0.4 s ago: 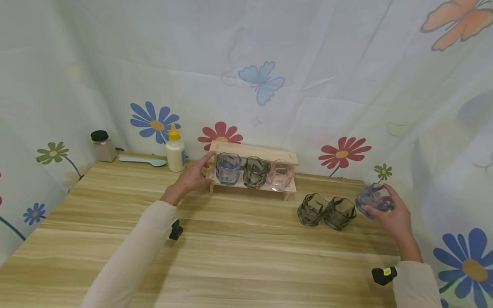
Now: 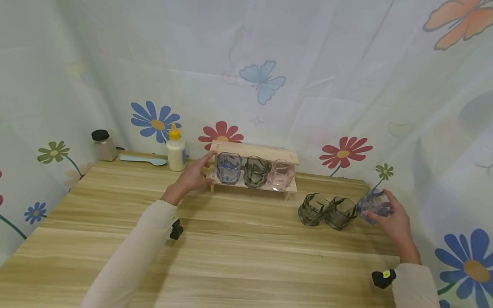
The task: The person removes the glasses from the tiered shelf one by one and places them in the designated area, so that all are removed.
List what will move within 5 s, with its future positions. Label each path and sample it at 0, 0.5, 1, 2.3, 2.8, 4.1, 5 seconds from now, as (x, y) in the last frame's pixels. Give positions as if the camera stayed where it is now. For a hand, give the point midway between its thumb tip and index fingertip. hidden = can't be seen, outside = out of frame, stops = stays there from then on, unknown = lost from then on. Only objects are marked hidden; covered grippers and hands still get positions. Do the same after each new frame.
blue faceted glass: (374, 207) (369, 211) (365, 215) stops
right hand: (367, 199) (361, 206) (356, 210) (362, 202) (342, 182) (282, 169) (272, 168)

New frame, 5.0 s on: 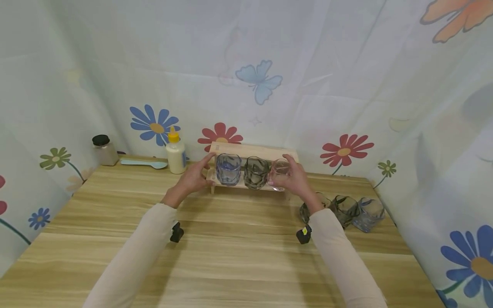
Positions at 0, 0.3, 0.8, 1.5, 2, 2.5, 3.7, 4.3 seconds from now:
pink faceted glass: (280, 174) (280, 174) (279, 174) (283, 173) (292, 177) (304, 184) (327, 225) (322, 236)
right hand: (272, 168) (271, 169) (271, 169) (274, 167) (281, 170) (293, 178) (316, 217) (310, 230)

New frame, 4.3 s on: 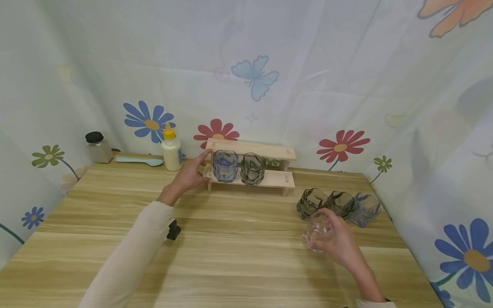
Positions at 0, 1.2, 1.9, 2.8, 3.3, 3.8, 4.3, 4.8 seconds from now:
right hand: (307, 226) (304, 228) (300, 199) (267, 171) (255, 167) (246, 165) (242, 165) (242, 164)

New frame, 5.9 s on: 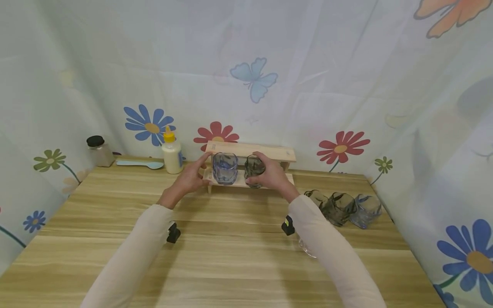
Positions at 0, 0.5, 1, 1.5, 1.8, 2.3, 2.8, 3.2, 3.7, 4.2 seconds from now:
dark smoky faceted glass: (255, 171) (261, 172) (270, 178) (287, 184) (296, 189) (311, 199) (325, 204) (337, 210) (351, 219) (356, 230)
right hand: (245, 165) (250, 169) (259, 173) (274, 178) (284, 183) (298, 192) (312, 199) (323, 202) (335, 210) (341, 219)

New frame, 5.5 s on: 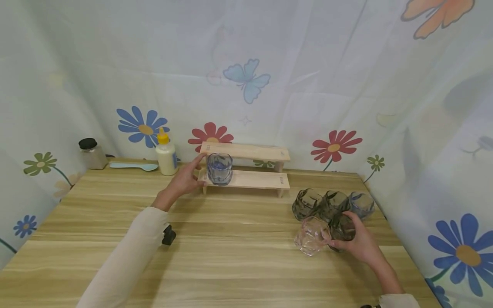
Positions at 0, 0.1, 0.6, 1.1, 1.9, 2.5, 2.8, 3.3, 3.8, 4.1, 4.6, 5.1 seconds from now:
right hand: (330, 225) (330, 224) (332, 223) (313, 201) (268, 180) (241, 173) (233, 170) (222, 168) (218, 166) (216, 165) (213, 165) (212, 166)

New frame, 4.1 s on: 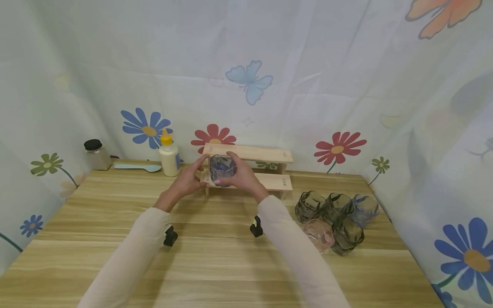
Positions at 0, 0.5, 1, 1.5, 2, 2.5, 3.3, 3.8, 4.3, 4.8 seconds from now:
blue faceted glass: (223, 170) (221, 170) (221, 170) (226, 171) (238, 171) (254, 171) (286, 177) (306, 184) (324, 191) (340, 200)
right hand: (218, 166) (215, 166) (214, 167) (219, 168) (230, 167) (245, 168) (276, 173) (295, 180) (312, 186) (329, 193)

